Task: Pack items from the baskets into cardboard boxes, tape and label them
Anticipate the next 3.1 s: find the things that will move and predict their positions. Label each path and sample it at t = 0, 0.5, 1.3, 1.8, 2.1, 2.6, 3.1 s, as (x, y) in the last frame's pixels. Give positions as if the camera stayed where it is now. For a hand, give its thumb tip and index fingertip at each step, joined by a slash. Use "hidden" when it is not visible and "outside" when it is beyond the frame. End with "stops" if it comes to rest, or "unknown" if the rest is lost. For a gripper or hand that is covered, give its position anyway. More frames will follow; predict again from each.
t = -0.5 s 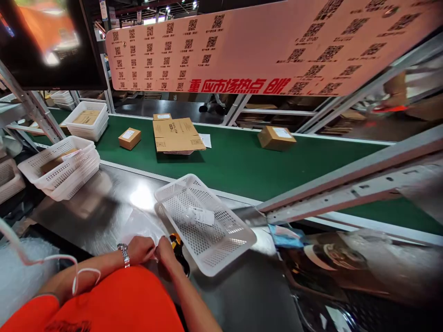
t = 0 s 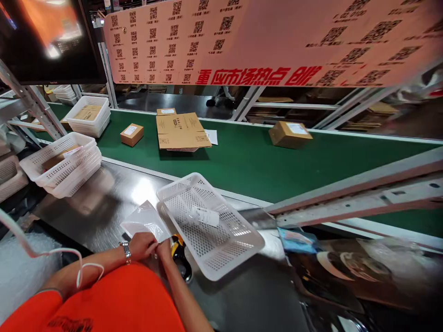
left hand: (156, 243)/(155, 246) (149, 230)/(148, 234) (154, 225)/(150, 229) (156, 240)/(152, 244) (144, 222)/(142, 228) (133, 215)/(134, 220) (140, 245)/(142, 239)
right hand: (150, 233)/(150, 234) (157, 233)/(155, 231) (158, 232)/(156, 225) unknown

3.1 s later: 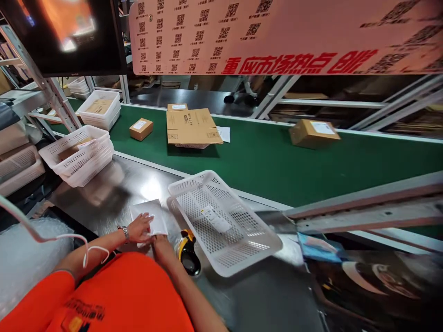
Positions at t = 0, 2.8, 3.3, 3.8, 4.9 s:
left hand: (149, 238)/(150, 232) (138, 228)/(145, 216) (141, 239)/(150, 220) (142, 248)/(154, 227) (142, 252)/(144, 244)

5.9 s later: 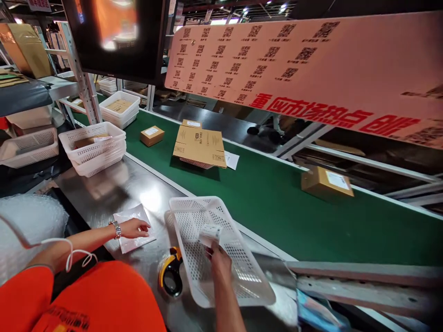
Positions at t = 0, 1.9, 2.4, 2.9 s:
white shipping label: (210, 235) (179, 258) (165, 251) (151, 236)
left hand: (149, 237)/(152, 230) (175, 246)/(167, 246) (173, 243)/(166, 243) (149, 247)/(149, 252)

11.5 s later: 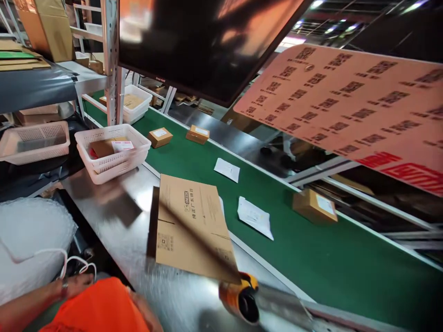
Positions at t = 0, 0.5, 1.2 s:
flattened cardboard box: (194, 226) (194, 226) (158, 218)

